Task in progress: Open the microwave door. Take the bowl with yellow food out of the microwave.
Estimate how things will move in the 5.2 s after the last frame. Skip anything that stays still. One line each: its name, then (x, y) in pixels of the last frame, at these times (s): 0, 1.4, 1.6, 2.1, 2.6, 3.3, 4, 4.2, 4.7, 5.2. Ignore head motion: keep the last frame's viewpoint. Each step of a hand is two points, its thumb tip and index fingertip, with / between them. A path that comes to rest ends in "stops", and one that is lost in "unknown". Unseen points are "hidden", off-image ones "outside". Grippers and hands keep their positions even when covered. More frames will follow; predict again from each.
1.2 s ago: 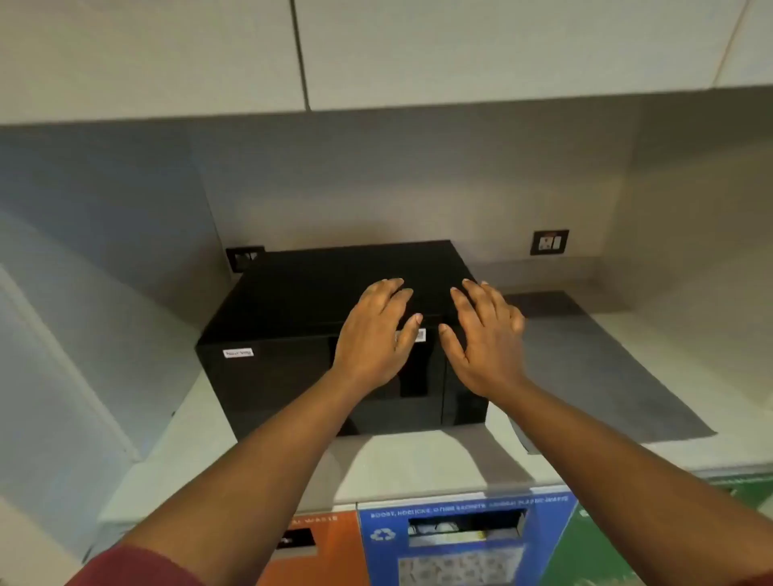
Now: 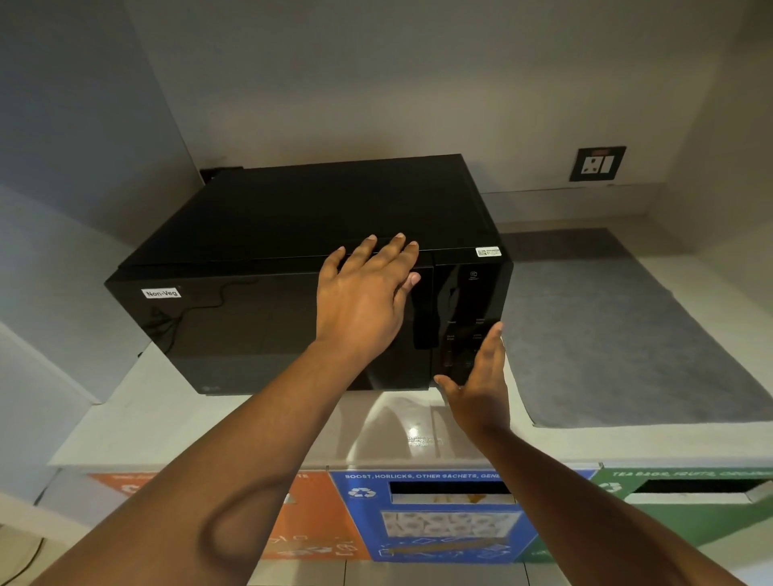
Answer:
black microwave door: (284, 330) (276, 419) (251, 459) (119, 523) (43, 539) (159, 372) stops
glass bowl with yellow food: hidden (304, 294) (304, 294) (304, 294) (304, 294) (304, 294) (316, 294) (315, 295) (313, 311) (375, 366)
left hand: (406, 274)/(406, 244) (288, 357)/(296, 316) (206, 365)/(177, 298) (122, 396)/(69, 316) (89, 396)/(62, 311) (228, 337)/(219, 306) (282, 281)/(296, 281) (287, 279)/(300, 281) (286, 304)/(296, 296) (337, 349)/(339, 334)
right hand: (436, 373)/(495, 324) (404, 319)/(426, 256) (388, 292)/(406, 248) (388, 292)/(407, 249) (386, 297)/(404, 245) (343, 322)/(337, 297) (333, 282)/(324, 284) (328, 281)/(319, 286) (335, 299)/(327, 295) (407, 355)/(415, 339)

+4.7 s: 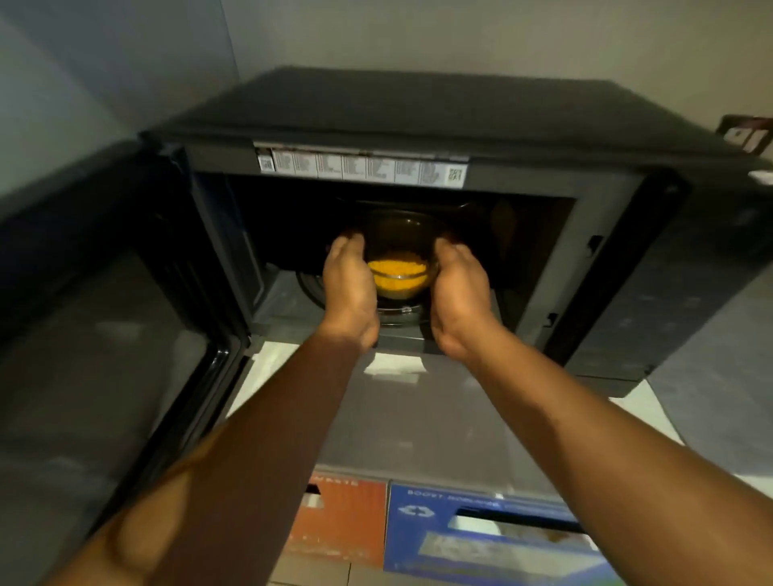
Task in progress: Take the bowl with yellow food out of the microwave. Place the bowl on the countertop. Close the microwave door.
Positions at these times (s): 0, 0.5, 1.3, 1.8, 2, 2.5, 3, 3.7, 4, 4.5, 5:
black microwave door: (97, 356) (97, 356) (97, 356) (97, 356) (97, 356) (97, 356) (97, 356) (215, 412) (358, 385) (378, 284) (379, 275)
glass bowl with yellow food: (397, 263) (521, 349) outside outside outside outside stops
left hand: (364, 247)/(375, 240) (479, 312)/(472, 291) outside outside outside outside (407, 150)/(430, 140) (159, 223)/(93, 145) (322, 170)/(308, 130) (524, 174)/(509, 129) (507, 183)/(506, 134)
right hand: (437, 247)/(422, 242) (610, 336)/(594, 315) outside outside outside outside (694, 187)/(674, 167) (694, 210)/(676, 163) (704, 193)/(670, 161) (689, 178)/(663, 149) (653, 205)/(646, 157)

